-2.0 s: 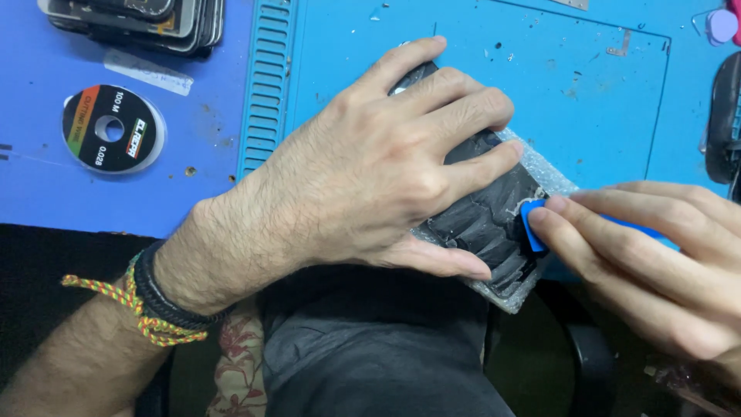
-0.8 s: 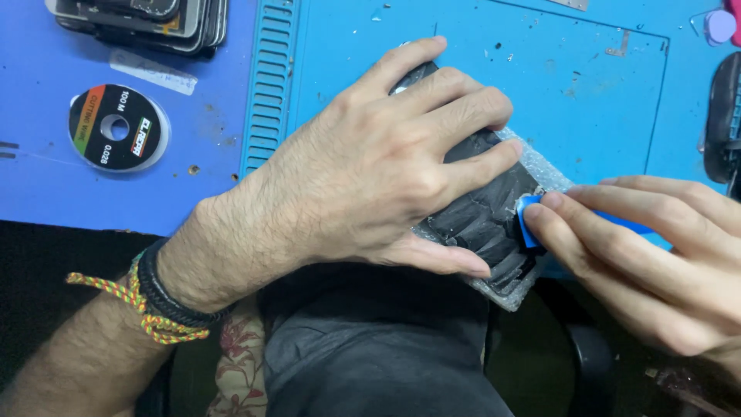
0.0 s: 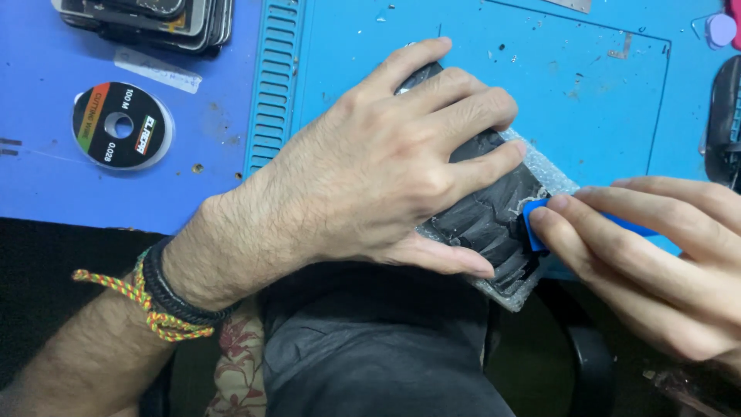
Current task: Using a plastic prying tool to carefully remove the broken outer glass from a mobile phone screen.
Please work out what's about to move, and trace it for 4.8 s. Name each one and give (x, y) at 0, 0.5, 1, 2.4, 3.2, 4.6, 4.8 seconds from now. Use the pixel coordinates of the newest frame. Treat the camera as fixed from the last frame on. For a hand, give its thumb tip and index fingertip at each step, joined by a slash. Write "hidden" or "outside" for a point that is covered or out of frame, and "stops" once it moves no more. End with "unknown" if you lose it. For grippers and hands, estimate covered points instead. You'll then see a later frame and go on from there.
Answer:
blue plastic prying card: (600, 234) (605, 240) (682, 187) hidden hidden (740, 155) outside
cracked phone screen with bubble wrap backing: (464, 190) (464, 192) (485, 184) (496, 171) (469, 130) (504, 170) (503, 173)
left hand: (482, 274)/(509, 146) (486, 278)/(508, 146) (496, 275)/(521, 134) (486, 238)/(530, 120) (469, 141)/(510, 116) (509, 250)/(547, 116) (505, 249)/(545, 117)
right hand: (585, 256)/(538, 210) (592, 263)/(545, 220) (678, 198)/(691, 186) (578, 172)/(599, 151) (509, 203)/(499, 196) (726, 144)/outside outside

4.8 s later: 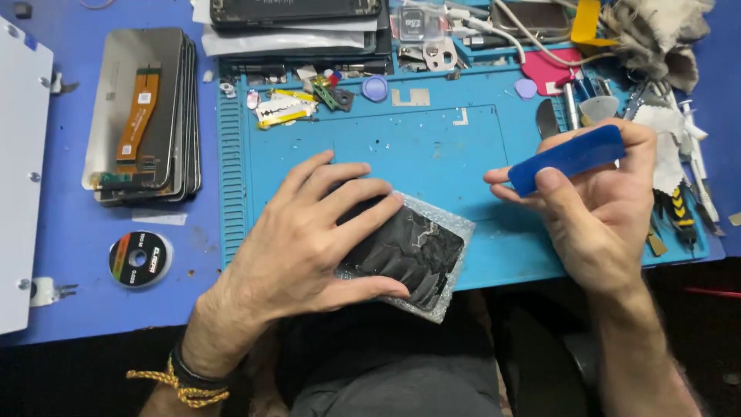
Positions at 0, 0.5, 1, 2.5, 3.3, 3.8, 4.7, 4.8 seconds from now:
blue plastic prying card: (567, 160) (556, 200) (500, 259) (486, 264) (487, 262) (486, 261) (494, 264) (481, 262)
cracked phone screen with bubble wrap backing: (382, 241) (376, 237) (376, 233) (366, 231) stops
right hand: (544, 171)/(590, 127) (526, 191)/(553, 181) (486, 267)/(464, 231) (505, 264)/(448, 242) (512, 275)/(443, 238) (516, 259)/(447, 237) (512, 289)/(453, 240) (493, 269)/(440, 240)

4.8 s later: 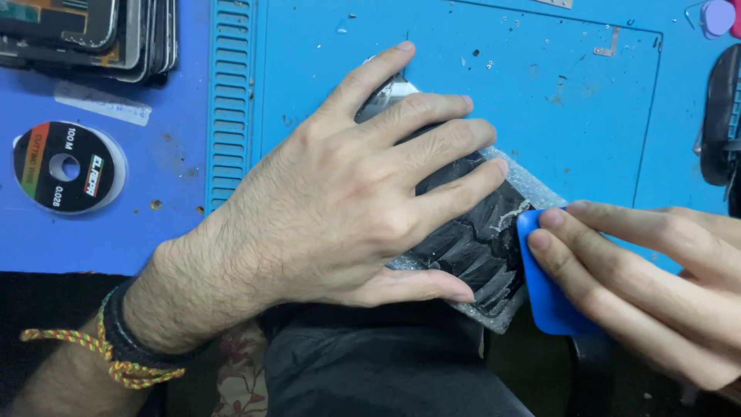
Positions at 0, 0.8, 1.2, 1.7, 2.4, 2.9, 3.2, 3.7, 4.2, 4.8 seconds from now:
right hand: (592, 281)/(536, 229) (592, 280)/(537, 228) (596, 278)/(534, 226) (599, 281)/(532, 224) (601, 295)/(541, 232) (597, 297)/(539, 233) (593, 298)/(533, 228) (592, 286)/(538, 231) (585, 286)/(529, 227) (599, 291)/(534, 234)

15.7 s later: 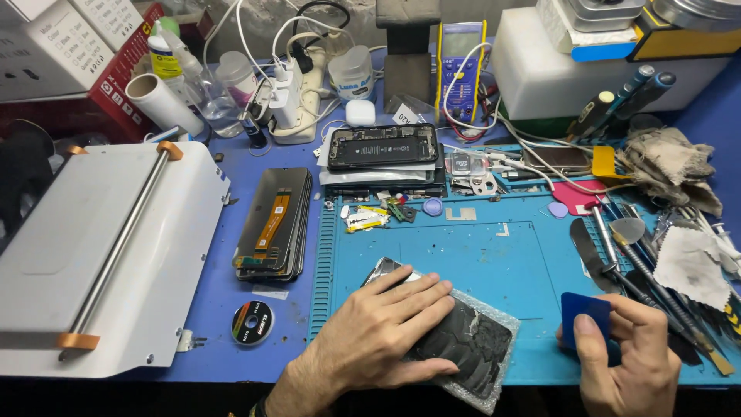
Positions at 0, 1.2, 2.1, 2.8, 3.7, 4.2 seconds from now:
blue plastic prying card: (585, 321) (596, 326) (514, 338) (516, 338) (508, 335) (507, 335)
cracked phone screen with bubble wrap backing: (434, 328) (422, 322) (399, 318) stops
left hand: (454, 367)/(446, 300) (413, 369)/(413, 279) (429, 384)/(429, 295) (432, 382)/(425, 299) stops
right hand: (581, 315)/(604, 300) (597, 326)/(586, 337) (523, 365)/(478, 327) (526, 369)/(478, 331) (520, 365)/(473, 329) (516, 361)/(475, 330)

